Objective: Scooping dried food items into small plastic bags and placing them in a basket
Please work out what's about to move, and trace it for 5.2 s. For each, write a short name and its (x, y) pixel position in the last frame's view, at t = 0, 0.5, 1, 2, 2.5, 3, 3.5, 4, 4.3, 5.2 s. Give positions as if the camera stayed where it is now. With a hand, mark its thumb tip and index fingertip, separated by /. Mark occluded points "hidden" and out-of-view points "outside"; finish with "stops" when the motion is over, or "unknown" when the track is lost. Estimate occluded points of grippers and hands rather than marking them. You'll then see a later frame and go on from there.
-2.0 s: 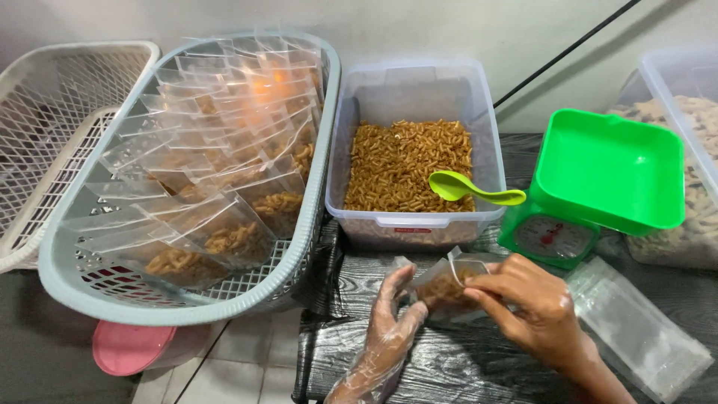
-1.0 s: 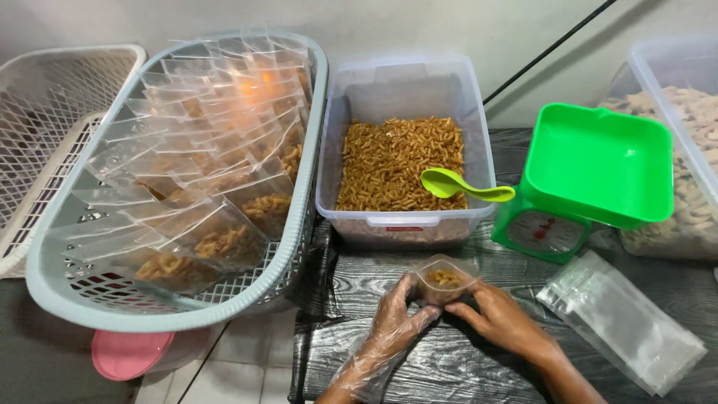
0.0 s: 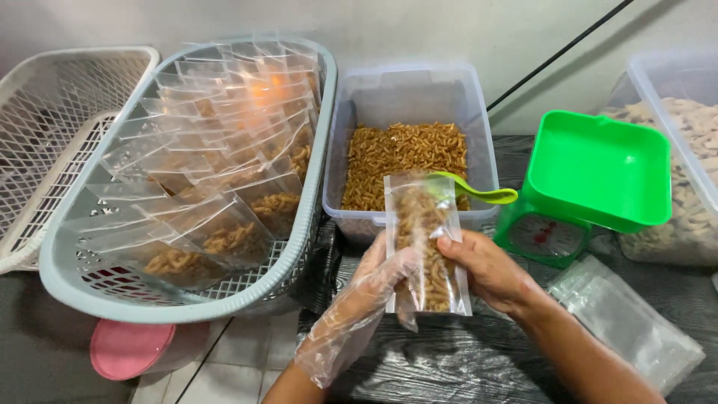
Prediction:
clear zip pouch of brown dried snacks: (424, 245) (423, 242) (419, 245) (438, 275) (649, 143) (619, 131) (621, 132) (625, 134) (625, 134) (610, 130)
left hand: (419, 252)/(422, 228) (420, 239)/(424, 231) (411, 248)/(419, 226) (417, 277)/(418, 274) (603, 140)/(596, 142) (582, 125)/(577, 125) (567, 139)/(571, 118) (561, 142)/(570, 113) (496, 148)/(508, 128) (417, 183)/(423, 168)
right hand: (438, 243)/(425, 251) (435, 230)/(422, 242) (433, 249)/(422, 253) (465, 278)/(464, 277) (708, 137)/outside (657, 127)/(658, 128) (653, 134)/(662, 111) (680, 131)/(704, 105) outside (682, 89)/(686, 97)

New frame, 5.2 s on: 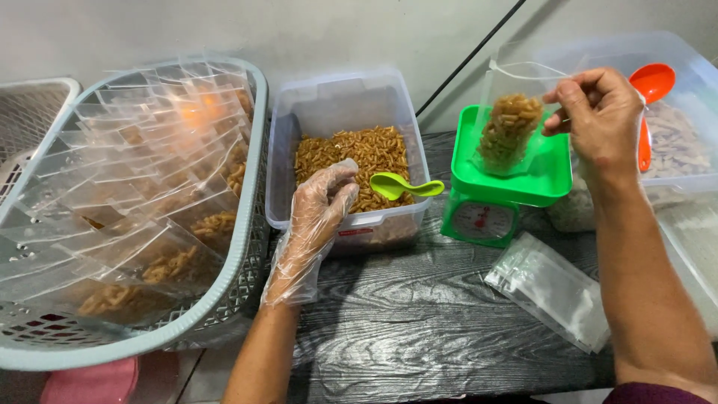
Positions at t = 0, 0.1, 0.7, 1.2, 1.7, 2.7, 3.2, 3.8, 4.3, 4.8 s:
clear zip pouch of brown dried snacks: (513, 121) (515, 123) (518, 124) (534, 124) (384, 274) (389, 277) (388, 278) (387, 282) (387, 290) (157, 237)
left hand: (353, 188)/(356, 173) (352, 188)/(357, 172) (352, 190)/(357, 172) (350, 200)/(352, 182) (363, 283)/(367, 269) (371, 277)/(371, 273) (365, 268)/(366, 274) (370, 278)/(368, 280) (369, 295)/(363, 294) (39, 266)/(51, 249)
right hand: (562, 81)/(566, 87) (563, 85)/(568, 91) (562, 96)/(563, 94) (611, 92)/(618, 106) (408, 269)/(402, 264) (407, 270)/(407, 266) (406, 269)/(408, 267) (404, 270)/(402, 269) (401, 281)/(402, 282) (191, 212)/(192, 197)

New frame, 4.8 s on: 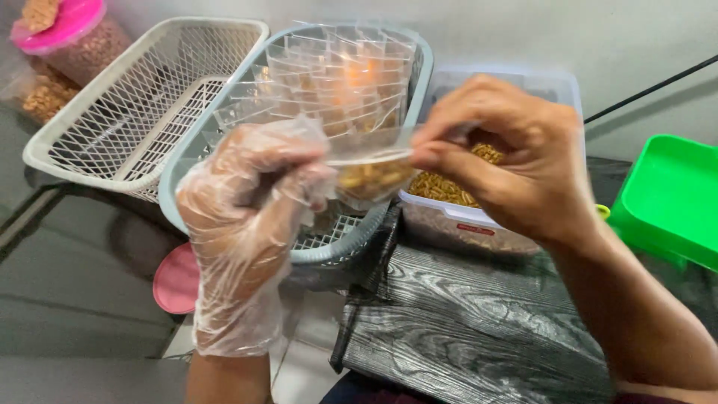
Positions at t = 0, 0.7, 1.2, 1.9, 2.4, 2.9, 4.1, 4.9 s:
clear zip pouch of brown dried snacks: (370, 171) (343, 189) stops
clear plastic zip pouch: hidden hidden hidden (687, 361) (535, 325) (521, 303) (492, 145) (464, 140)
lime green plastic spoon: (602, 211) (602, 211) (602, 211) (602, 211) (602, 211) (602, 211) (549, 196) (509, 157)
left hand: (320, 163)/(320, 153) (305, 181)/(304, 165) (502, 313)/(508, 305) (514, 321)/(520, 313) (536, 369)/(561, 263) (539, 349)/(539, 257) (531, 162)/(492, 96) (499, 162)/(462, 99)
right hand: (411, 157)/(417, 144) (377, 171)/(371, 152) (578, 333)/(575, 319) (662, 354)/(671, 347) (544, 312)/(539, 296) (523, 350)/(531, 311) (581, 220)/(575, 206) (499, 162)/(516, 145)

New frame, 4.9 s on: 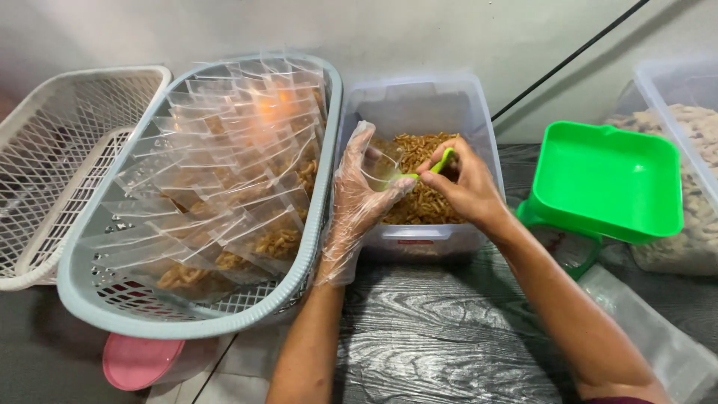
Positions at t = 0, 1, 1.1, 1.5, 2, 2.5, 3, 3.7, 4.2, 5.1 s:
lime green plastic spoon: (426, 172) (416, 192) (428, 189) (439, 187) (439, 187) (438, 186) (436, 186) (435, 183) (443, 187) (442, 188)
left hand: (415, 181)/(368, 125) (421, 184)/(376, 132) (418, 185)/(377, 135) (420, 187)/(384, 137) (421, 184)/(387, 140) stops
right hand: (420, 176)/(432, 158) (422, 183)/(422, 165) (439, 172)/(438, 160) (450, 171)/(453, 160) (445, 170)/(447, 160) (441, 185)/(439, 168) (439, 185)/(438, 171) (439, 180)/(442, 164) (439, 167)/(448, 164) (435, 169)/(444, 169)

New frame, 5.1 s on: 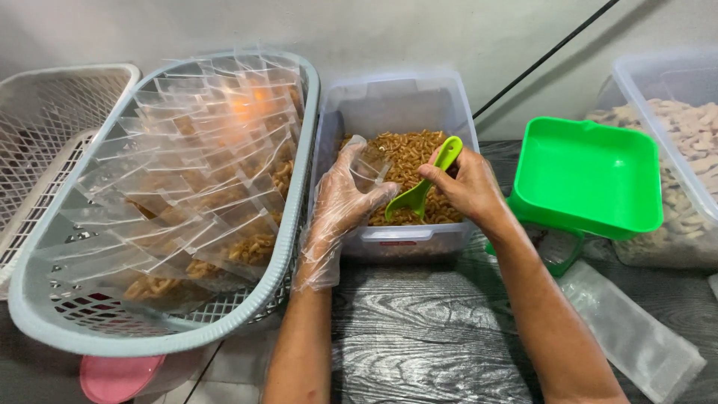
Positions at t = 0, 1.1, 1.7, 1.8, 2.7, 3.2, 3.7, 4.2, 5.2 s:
lime green plastic spoon: (423, 187) (418, 189) (422, 187) (422, 188) (430, 189) (419, 173) (415, 188) (422, 190) (426, 189)
right hand: (416, 168)/(425, 168) (412, 172)/(413, 174) (418, 168)/(416, 172) (419, 167)/(417, 171) (427, 154)/(427, 166) (420, 163)/(419, 160) (415, 169)/(413, 170) (420, 166)/(418, 171) (425, 162)/(424, 169)

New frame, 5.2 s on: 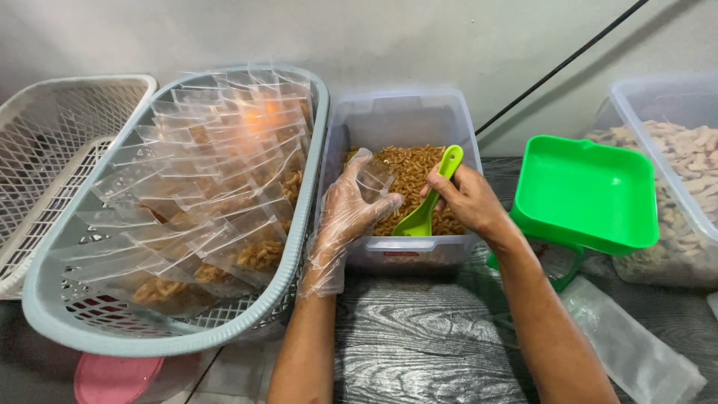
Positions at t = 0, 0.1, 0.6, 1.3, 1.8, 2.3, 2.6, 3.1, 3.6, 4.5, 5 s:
lime green plastic spoon: (430, 201) (430, 200) (431, 200) (431, 201) (433, 201) (433, 201) (433, 201) (431, 201) (409, 208) (422, 201) (422, 201)
right hand: (429, 175)/(428, 182) (431, 172)/(429, 181) (432, 170)/(429, 180) (431, 172)/(429, 180) (432, 173)/(431, 180) (432, 174)/(431, 181) (432, 175)/(430, 182) (432, 175)/(430, 180) (414, 194)/(411, 191) (422, 181)/(419, 179) (422, 183)/(420, 181)

